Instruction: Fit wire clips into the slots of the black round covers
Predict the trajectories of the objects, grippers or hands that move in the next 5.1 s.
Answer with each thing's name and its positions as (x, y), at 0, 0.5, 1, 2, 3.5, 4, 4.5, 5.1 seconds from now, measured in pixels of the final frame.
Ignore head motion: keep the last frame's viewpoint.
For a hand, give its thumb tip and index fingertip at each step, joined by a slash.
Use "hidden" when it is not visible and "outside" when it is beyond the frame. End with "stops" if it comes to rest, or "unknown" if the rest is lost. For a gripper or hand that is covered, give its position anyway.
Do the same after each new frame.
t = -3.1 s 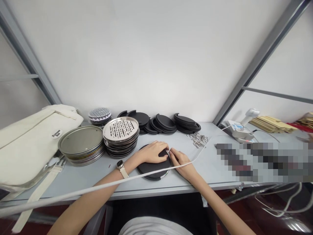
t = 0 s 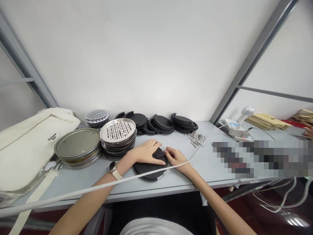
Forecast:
left hand: (164, 165)/(163, 148) (139, 187)/(160, 152) (143, 185)/(162, 153) (148, 182)/(163, 148) (152, 185)/(163, 149) (156, 188)/(165, 158) (159, 188)/(168, 163) (160, 187)/(169, 162)

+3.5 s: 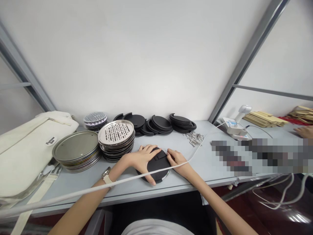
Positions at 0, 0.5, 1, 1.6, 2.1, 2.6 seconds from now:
left hand: (151, 185)/(162, 149) (155, 189)/(163, 159) (158, 188)/(167, 163) stops

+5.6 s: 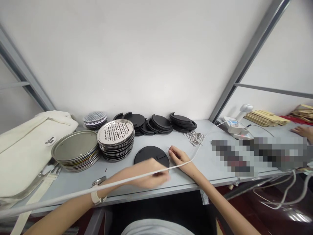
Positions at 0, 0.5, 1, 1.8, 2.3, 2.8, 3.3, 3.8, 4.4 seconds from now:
small metal wire clip: hidden hidden hidden (166, 136) (161, 143) stops
left hand: (170, 178)/(162, 186) (164, 152)/(160, 155) (161, 149)/(159, 151) (160, 149)/(159, 150) (161, 148)/(158, 151) (161, 148)/(158, 152) (160, 149)/(157, 151) (161, 149)/(157, 151) (160, 147)/(160, 142)
right hand: (170, 151)/(173, 157) (168, 144)/(170, 149) (163, 138)/(166, 144) (167, 135)/(167, 140) (162, 141)/(166, 147) stops

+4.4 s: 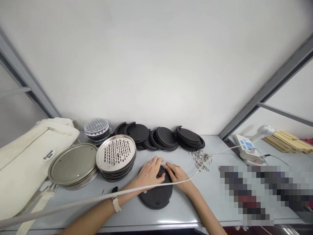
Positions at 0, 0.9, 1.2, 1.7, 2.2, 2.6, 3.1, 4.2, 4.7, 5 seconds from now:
black round cover: (155, 187) (155, 186) (155, 187) (155, 187) (155, 186) (155, 187) (161, 186) (163, 186) stops
left hand: (163, 173)/(163, 165) (163, 165)/(166, 166) (163, 167)/(166, 169) (162, 166)/(164, 168) (162, 166)/(164, 168) (162, 167)/(165, 169) (157, 166)/(160, 166) (159, 162)/(160, 164) stops
right hand: (166, 166)/(167, 173) (166, 167)/(168, 172) (171, 160)/(169, 168) (168, 159)/(171, 171) (166, 157)/(166, 164) (165, 169)/(166, 165) (159, 172)/(159, 160) (164, 152)/(162, 157) (167, 157)/(164, 155) (167, 158)/(164, 155)

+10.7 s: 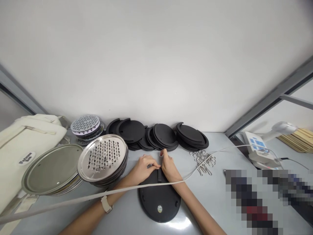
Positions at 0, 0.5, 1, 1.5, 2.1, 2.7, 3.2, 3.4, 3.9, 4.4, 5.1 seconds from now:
right hand: (162, 163)/(160, 157) (162, 161)/(160, 156) (164, 161)/(160, 157) (164, 162)/(160, 157) (161, 161)/(158, 157) (162, 161)/(158, 156) (163, 158)/(158, 155) (161, 156)/(158, 156) (159, 157)/(157, 157) (159, 158)/(156, 157) (160, 154)/(157, 154)

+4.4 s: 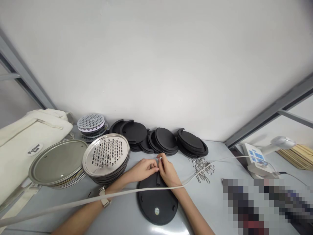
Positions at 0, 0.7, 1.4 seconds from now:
black round cover: (157, 197) (158, 195) (161, 191)

